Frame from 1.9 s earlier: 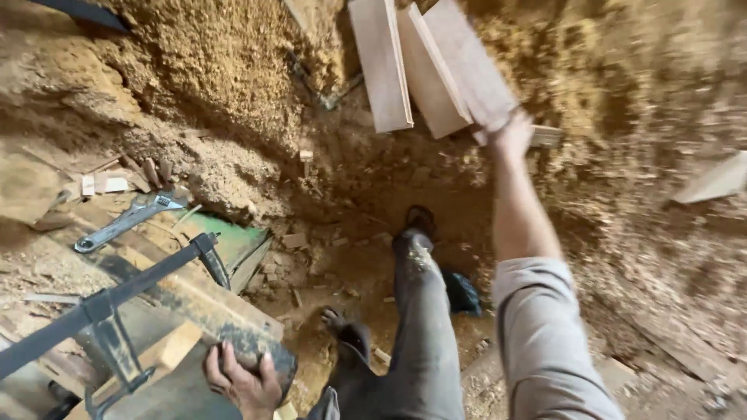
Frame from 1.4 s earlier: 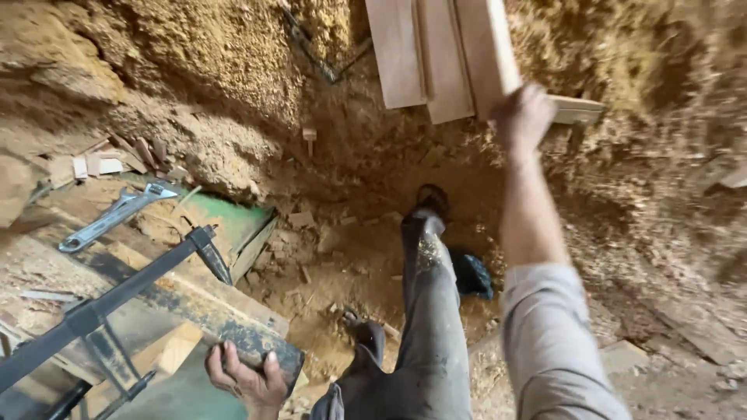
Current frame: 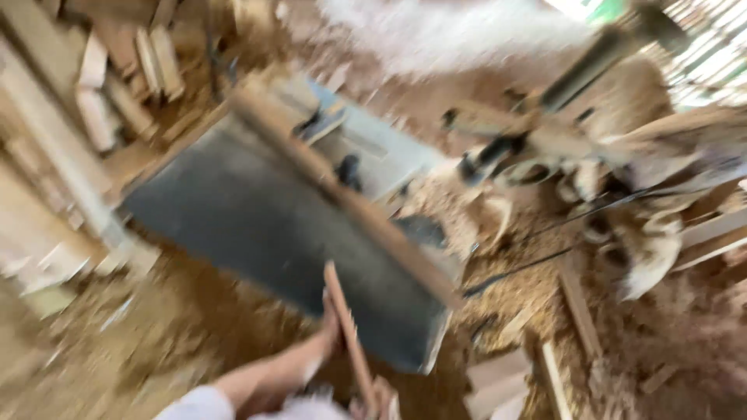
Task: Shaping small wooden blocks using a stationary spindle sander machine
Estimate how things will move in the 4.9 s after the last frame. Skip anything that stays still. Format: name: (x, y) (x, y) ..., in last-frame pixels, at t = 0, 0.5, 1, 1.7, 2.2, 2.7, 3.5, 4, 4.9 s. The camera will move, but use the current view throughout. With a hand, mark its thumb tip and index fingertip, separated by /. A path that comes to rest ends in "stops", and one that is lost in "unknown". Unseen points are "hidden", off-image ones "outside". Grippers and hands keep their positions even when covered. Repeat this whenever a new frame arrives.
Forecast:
reddish-brown wooden board: (350, 333) (357, 327) (393, 302) (393, 277) (384, 255) (365, 232) (348, 215) (334, 206) (308, 183)
left hand: (321, 290)/(347, 317) (347, 311)/(344, 321) (381, 311)/(364, 304) (388, 286)/(385, 260) (374, 263)/(372, 243) (354, 240)/(353, 223) (338, 228)/(338, 211) (328, 221)/(326, 207) (301, 200)/(301, 183)
right hand: (353, 398)/(359, 386) (381, 382)/(383, 378) (415, 349)/(415, 357) (383, 312)/(392, 290) (375, 290)/(384, 267) (356, 268)/(365, 244) (341, 254)/(349, 232) (329, 241)/(338, 221) (302, 219)/(312, 198)

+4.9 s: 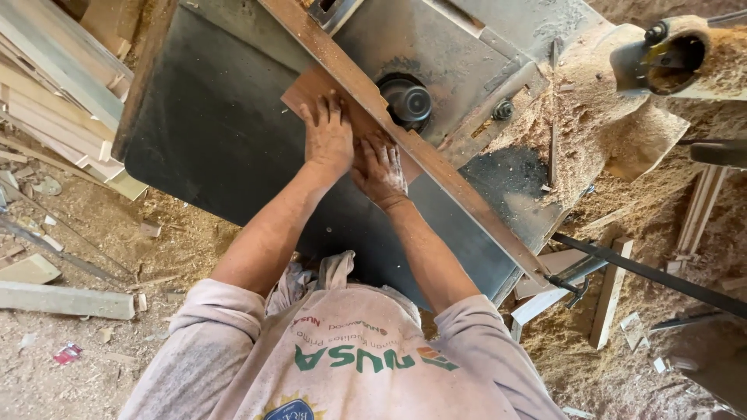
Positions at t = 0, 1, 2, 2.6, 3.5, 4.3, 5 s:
reddish-brown wooden board: (353, 127) (288, 67) (415, 272) (454, 250) (444, 215) (417, 185) (386, 156)
left hand: (346, 137)/(344, 106) (284, 75)/(273, 30) (423, 292)/(419, 277) (452, 272)/(448, 244) (436, 223)/(435, 199) (411, 195)/(408, 176) (378, 166)/(376, 146)
right hand: (350, 168)/(360, 138) (296, 109)/(301, 76) (433, 300)/(436, 278) (445, 282)/(459, 262) (433, 246)/(448, 220) (408, 216)/(420, 189) (379, 188)/(391, 165)

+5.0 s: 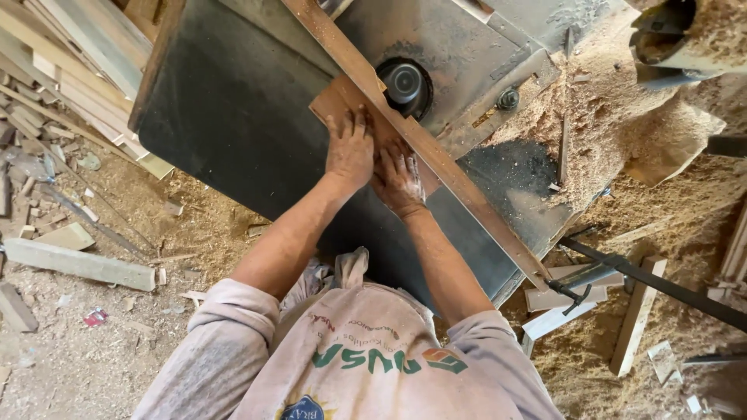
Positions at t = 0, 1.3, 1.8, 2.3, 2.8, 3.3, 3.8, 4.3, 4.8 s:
reddish-brown wooden board: (376, 139) (290, 44) (306, 176) (345, 232) (429, 270) (439, 256) (440, 238) (441, 209) (424, 186)
left hand: (367, 148)/(367, 128) (284, 57)/(278, 10) (309, 193)/(296, 153) (321, 244)/(314, 209) (426, 295)/(426, 287) (434, 280)/(414, 280) (439, 253)/(436, 222) (434, 219)/(437, 195) (416, 197)/(418, 179)
right hand: (368, 172)/(379, 147) (290, 84)/(295, 58) (309, 214)/(316, 185) (347, 274)/(365, 243) (478, 305)/(475, 284) (478, 293)/(482, 291) (434, 270)/(447, 244) (432, 243)/(446, 214) (414, 222)/(429, 194)

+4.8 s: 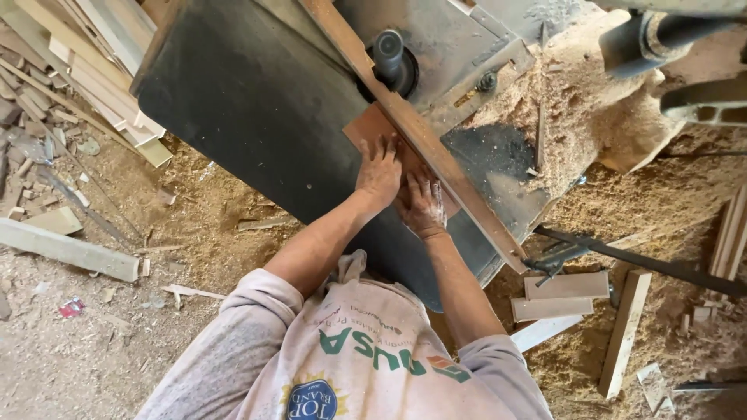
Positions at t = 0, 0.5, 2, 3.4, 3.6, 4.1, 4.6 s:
reddish-brown wooden board: (403, 162) (389, 145) (329, 79) (308, 183) (341, 215) (372, 239) (418, 241)
left hand: (394, 169)/(397, 155) (378, 152)/(385, 132) (329, 90)/(326, 61) (305, 218)/(302, 174) (344, 253)/(340, 214) (372, 261)/(368, 230) (420, 265)/(421, 234)
right hand: (393, 200)/(408, 172) (381, 185)/(394, 156) (321, 119)/(334, 87) (310, 224)/(319, 190) (347, 253)/(362, 225) (440, 246)/(445, 243) (438, 289)/(457, 281)

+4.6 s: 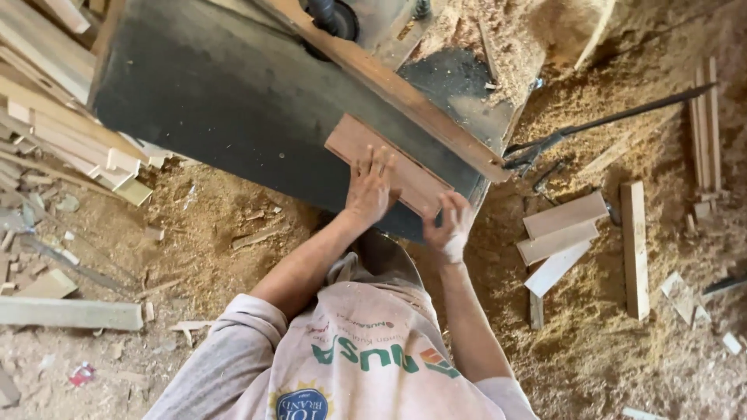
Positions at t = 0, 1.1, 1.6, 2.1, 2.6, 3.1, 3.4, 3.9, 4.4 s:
reddish-brown wooden board: (391, 167) (376, 119) (350, 95) (320, 74) (288, 54) (243, 19) (222, 8) (284, 148) (355, 154)
left hand: (400, 191)/(392, 158) (369, 126)/(367, 106) (340, 101)/(340, 85) (311, 80)/(311, 72) (282, 67)/(277, 41) (240, 36)/outside (220, 15)/outside (271, 171)/(264, 129) (356, 201)/(329, 159)
right hand: (423, 209)/(440, 195) (377, 156)/(382, 123) (353, 134)/(357, 102) (323, 113)/(325, 79) (283, 86)/(290, 54) (243, 52)/(249, 24) (226, 42)/(228, 16) (300, 169)/(293, 152) (348, 149)/(355, 135)

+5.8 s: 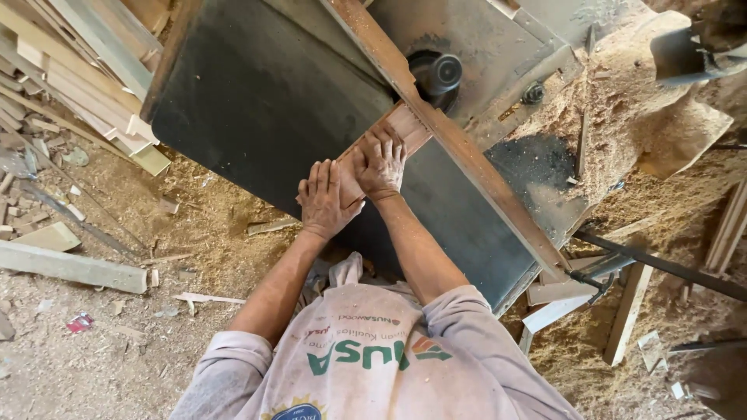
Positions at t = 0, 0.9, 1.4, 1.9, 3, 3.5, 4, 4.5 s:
reddish-brown wooden board: (369, 157) (341, 124) (371, 216) (403, 250) (385, 184) (370, 166) (359, 154) (349, 143)
left hand: (365, 199)/(336, 163) (337, 168)/(305, 130) (352, 262)/(332, 223) (372, 267)/(358, 238) (375, 226)/(362, 188) (363, 213)/(348, 172) (352, 202)/(336, 162) (342, 193)/(325, 151)
right hand: (356, 149)/(367, 134) (326, 115)/(340, 99) (354, 268)/(363, 228) (388, 254)/(404, 229) (375, 177)/(392, 156) (363, 162)/(379, 140) (351, 150)/(366, 128) (340, 140)/(355, 118)

